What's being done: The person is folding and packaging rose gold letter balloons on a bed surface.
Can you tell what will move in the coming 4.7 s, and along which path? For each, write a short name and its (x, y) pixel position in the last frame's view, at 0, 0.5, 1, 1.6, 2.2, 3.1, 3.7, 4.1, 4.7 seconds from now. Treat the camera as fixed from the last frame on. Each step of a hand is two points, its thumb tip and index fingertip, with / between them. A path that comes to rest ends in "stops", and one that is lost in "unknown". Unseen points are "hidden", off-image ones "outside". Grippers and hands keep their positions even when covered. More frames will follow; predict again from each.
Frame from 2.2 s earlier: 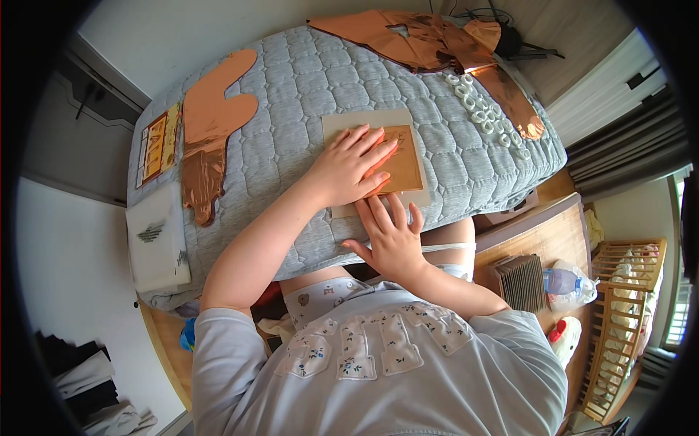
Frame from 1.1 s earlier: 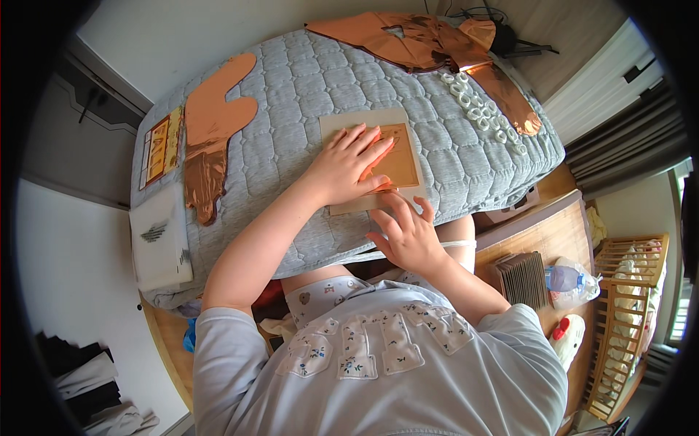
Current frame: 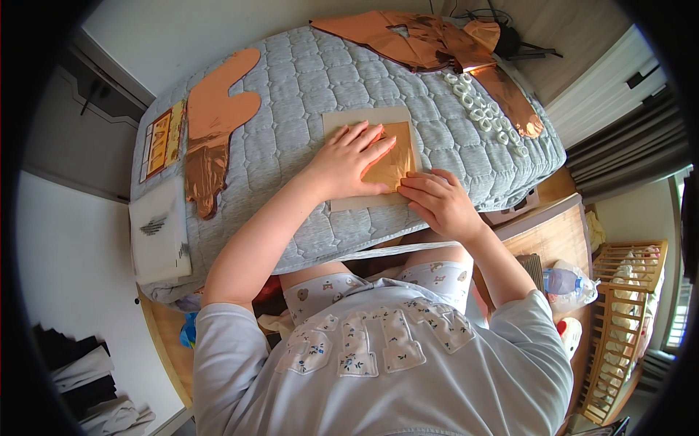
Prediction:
left hand: (382, 188)/(392, 138) (383, 190)/(388, 139) (368, 197)/(385, 155) (353, 211)/(386, 156) (350, 210)/(380, 155) (353, 197)/(332, 121) (351, 201)/(343, 125) (352, 200)/(333, 123) (166, 209)/(161, 204)
right hand: (414, 205)/(403, 188) (406, 181)/(393, 127) (408, 189)/(392, 128) (415, 192)/(396, 120) (356, 172)/(364, 123) stops

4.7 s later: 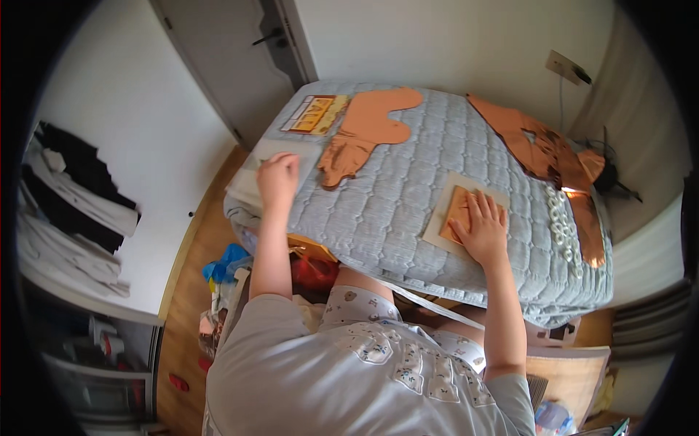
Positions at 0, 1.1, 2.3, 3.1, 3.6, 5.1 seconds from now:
folded rose gold foil balloon: (472, 217) (474, 216) (476, 214) (478, 202) (478, 200) (458, 192)
cardboard backing card: (466, 216) (466, 216) (466, 216) (466, 216) (466, 216) (457, 190)
clear plastic bag with warning text: (273, 172) (338, 176) (372, 198) (391, 201) (392, 195) (429, 179)
left hand: (297, 161)/(295, 155) (367, 178)/(362, 163) (403, 193)/(416, 174) (424, 212)/(428, 191) (422, 194)/(428, 188) (455, 185)/(455, 167)
right hand: (453, 221)/(471, 194) (456, 221)/(473, 193) (457, 214)/(476, 189) (457, 198)/(481, 179) (456, 196)/(478, 178) (457, 188)/(464, 169)

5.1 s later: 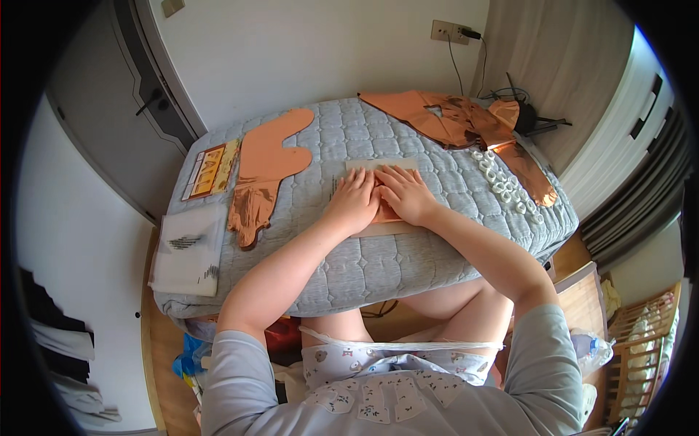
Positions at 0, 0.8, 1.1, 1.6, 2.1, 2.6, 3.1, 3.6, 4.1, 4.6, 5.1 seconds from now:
folded rose gold foil balloon: (382, 196) (367, 201) (364, 202) (362, 205) (352, 209) (354, 213) (373, 207) (369, 212) (372, 214) stops
cardboard backing card: (382, 196) (359, 201) (358, 200) (357, 202) (348, 206) (355, 209) (371, 201) (366, 205) (370, 207) (374, 207) (375, 208)
clear plastic bag with warning text: (347, 195) (358, 201) (354, 202) (354, 205) (347, 210) (351, 213) (372, 206) (367, 210) (370, 212) stops
clear plastic straw: hidden hidden hidden hidden hidden hidden (543, 153) (538, 155) (506, 179) (442, 224) (419, 215)
left hand: (377, 190)/(369, 172) (378, 197)/(368, 173) (378, 204)/(369, 172) (380, 210)/(371, 177) (383, 211)/(375, 182) (386, 225)/(386, 194) (380, 208)/(378, 158) (386, 202)/(377, 174) (387, 227)/(386, 186) (391, 226)/(390, 185) (391, 231)/(386, 182)
right hand: (379, 193)/(379, 170) (397, 216)/(390, 190) (397, 222)/(390, 192) (400, 225)/(395, 203) (397, 226)/(387, 218) (403, 233)/(394, 224) (554, 163)/(558, 162) (546, 160)/(549, 161) (485, 224)/(484, 226) (460, 232)/(467, 236) (423, 226)/(431, 225)

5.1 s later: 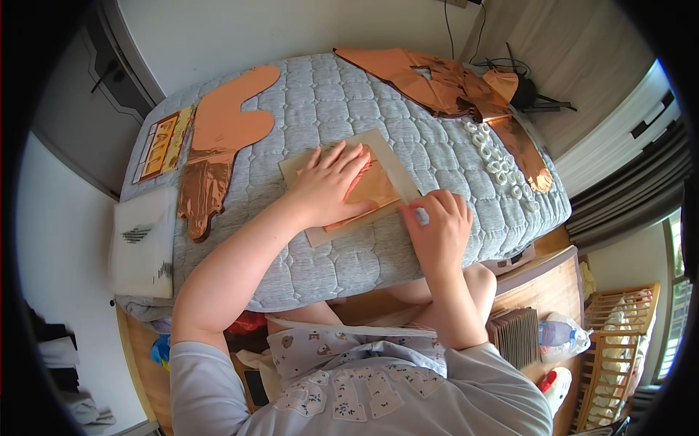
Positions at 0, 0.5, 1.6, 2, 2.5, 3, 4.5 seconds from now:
folded rose gold foil balloon: (352, 190) (346, 189) (355, 187) (357, 186) (361, 207) (370, 249) (360, 260)
cardboard backing card: (349, 187) (348, 187) (354, 186) (355, 184) (361, 206) (374, 248) (362, 256)
clear plastic bag with warning text: (349, 187) (348, 187) (352, 187) (354, 185) (361, 206) (374, 248) (362, 256)
clear plastic straw: (402, 194) (389, 183) hidden hidden hidden (416, 247) (412, 265)
left hand: (368, 210)/(364, 151) (371, 207)/(364, 151) (378, 209)/(367, 152) (377, 207)/(370, 151) (377, 231)/(382, 174) (388, 283)/(393, 209) (314, 313)/(314, 299)
right hand: (407, 208)/(416, 207) (385, 221)/(401, 201) (361, 250)/(362, 242) (364, 244)/(366, 241) (501, 245)/(490, 238) (417, 291)/(420, 269) (422, 301)/(424, 296)

